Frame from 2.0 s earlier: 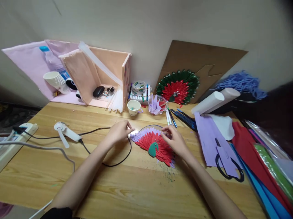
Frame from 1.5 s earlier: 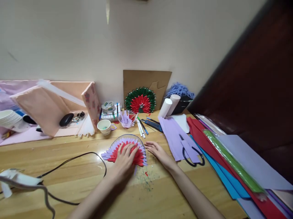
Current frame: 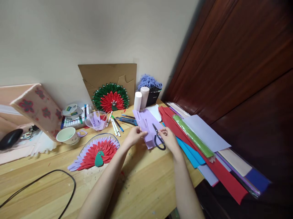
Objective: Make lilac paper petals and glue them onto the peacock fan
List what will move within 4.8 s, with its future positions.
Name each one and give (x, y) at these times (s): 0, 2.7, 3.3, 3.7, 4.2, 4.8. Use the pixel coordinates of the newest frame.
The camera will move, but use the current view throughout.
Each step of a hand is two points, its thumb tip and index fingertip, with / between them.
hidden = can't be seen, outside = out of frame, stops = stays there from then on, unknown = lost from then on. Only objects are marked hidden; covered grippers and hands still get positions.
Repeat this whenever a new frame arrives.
black-handled scissors: (158, 137) (120, 137) (114, 144) (115, 147) (121, 140) (97, 171)
lilac crepe paper sheet: (145, 129) (96, 142) (87, 154) (93, 159) (100, 142) (69, 132)
left hand: (150, 133)/(145, 134) (88, 173)/(84, 152) (83, 141)/(86, 142) (98, 145)/(97, 137) (105, 137)/(109, 130) (72, 129)/(78, 128)
right hand: (158, 132)/(160, 132) (109, 139)/(116, 133) (98, 153)/(107, 146) (98, 155)/(106, 151) (107, 140)/(112, 142) (105, 162)/(91, 176)

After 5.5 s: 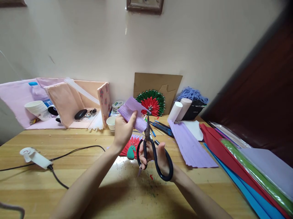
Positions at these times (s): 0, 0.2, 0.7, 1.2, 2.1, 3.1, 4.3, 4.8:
lilac crepe paper sheet: (134, 114) (133, 113) (132, 112) (135, 115) (137, 117) (144, 115) (145, 123) (145, 122)
left hand: (137, 111)/(137, 115) (137, 111)/(137, 115) (134, 109)/(134, 111) (139, 113)/(138, 114) (138, 113)/(135, 119) (140, 126)/(139, 129) (138, 120)/(138, 124) (139, 118)/(138, 121)
right hand: (162, 144)/(137, 150) (160, 147)/(141, 153) (152, 148)/(143, 155) (159, 146)/(141, 154) (154, 148)/(141, 157) (155, 145)/(147, 153) stops

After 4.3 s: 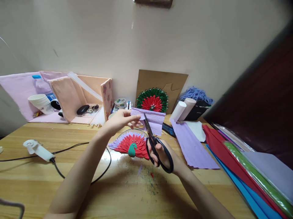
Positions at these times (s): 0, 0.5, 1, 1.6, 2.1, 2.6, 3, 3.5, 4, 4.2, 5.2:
black-handled scissors: (154, 144) (154, 143) (153, 143) (153, 144) (153, 146) (154, 141) (154, 142) (156, 142) (158, 138) (167, 132) (159, 139)
lilac crepe paper sheet: (149, 120) (148, 119) (147, 120) (145, 120) (143, 122) (146, 124) (149, 124) (150, 124) (148, 141) stops
small lilac paper petal piece: hidden hidden hidden hidden hidden hidden hidden hidden (147, 115) (151, 122) (146, 119)
left hand: (142, 117)/(142, 121) (143, 116)/(141, 118) (141, 119)/(140, 122) (146, 116)/(142, 121) (145, 118)/(140, 121) (150, 122)/(147, 125) (149, 120)/(146, 123) (151, 120)/(147, 124) (150, 119)/(145, 124) (153, 125)/(150, 126) (152, 121)/(147, 125)
right hand: (158, 144)/(149, 151) (159, 143)/(148, 151) (154, 144)/(149, 152) (157, 143)/(147, 152) (160, 137)/(142, 151) (158, 142)/(147, 150) (154, 144)/(147, 148) (157, 142)/(148, 147) (156, 137)/(153, 144) (163, 126)/(157, 134) (166, 135)/(147, 144)

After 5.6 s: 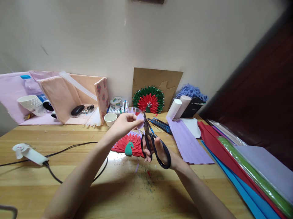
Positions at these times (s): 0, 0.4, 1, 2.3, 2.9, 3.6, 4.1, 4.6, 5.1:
black-handled scissors: (152, 139) (151, 138) (150, 140) (150, 137) (150, 138) (151, 138) (151, 138) (169, 145) (171, 145)
small lilac paper petal piece: (140, 119) (138, 119) (137, 119) (134, 116) (134, 118) (133, 115) (135, 116) (143, 122) (153, 127)
left hand: (146, 120)/(140, 126) (145, 119)/(139, 126) (142, 121)/(139, 126) (139, 113)/(137, 116) (141, 117)/(138, 122) (138, 114)/(135, 119) (139, 117)/(139, 119) (147, 127)/(148, 119) (159, 131)/(155, 119)
right hand: (158, 138)/(142, 147) (154, 141)/(147, 145) (157, 142)/(148, 151) (148, 141)/(146, 146) (154, 140)/(147, 146) (145, 140)/(146, 144) (155, 138)/(147, 148) (165, 144)/(176, 144) (156, 127)/(155, 127)

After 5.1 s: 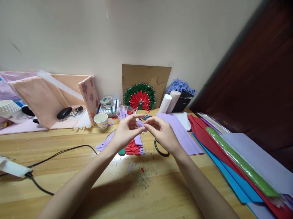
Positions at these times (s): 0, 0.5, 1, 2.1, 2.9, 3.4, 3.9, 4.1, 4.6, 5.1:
small lilac paper petal piece: (142, 125) (146, 123) (147, 122) (147, 122) (148, 122) (149, 122) (149, 123) (150, 125) stops
left hand: (148, 129)/(145, 117) (146, 123)/(146, 118) (147, 128)/(147, 122) (148, 127)/(148, 123) (146, 129)/(148, 125) (145, 129)/(150, 122) (145, 130)/(151, 125) (147, 131)/(152, 127) stops
right hand: (145, 125)/(144, 125) (149, 125)/(148, 123) (152, 121)/(153, 121) (151, 127)/(150, 124) (152, 128)/(151, 124) (153, 127)/(153, 122) (154, 127)/(150, 125) (153, 129)/(151, 128) (156, 126)/(156, 126) (154, 129)/(154, 126)

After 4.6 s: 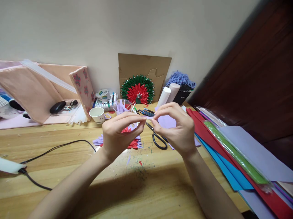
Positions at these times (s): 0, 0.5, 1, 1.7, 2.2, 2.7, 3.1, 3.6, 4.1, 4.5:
small lilac paper petal piece: (149, 117) (150, 118) (151, 118) (151, 120) (150, 122) (148, 122) (147, 122) (148, 121) (148, 122) (150, 127)
left hand: (143, 124)/(148, 121) (144, 125)/(151, 121) (144, 125)/(149, 121) (148, 126)/(152, 121) (148, 127)/(150, 124) (141, 126)/(145, 119) (147, 128)/(152, 119) (144, 126)/(151, 120) (145, 127)/(150, 122) (148, 130)/(152, 130)
right hand: (154, 119)/(154, 119) (152, 122)/(152, 120) (161, 119)/(159, 120) (154, 124)/(154, 122) (154, 125)/(157, 125) (154, 125)/(157, 126) (152, 125)/(155, 123) (154, 124)/(150, 122) (155, 124)/(150, 124) (154, 130)/(154, 129)

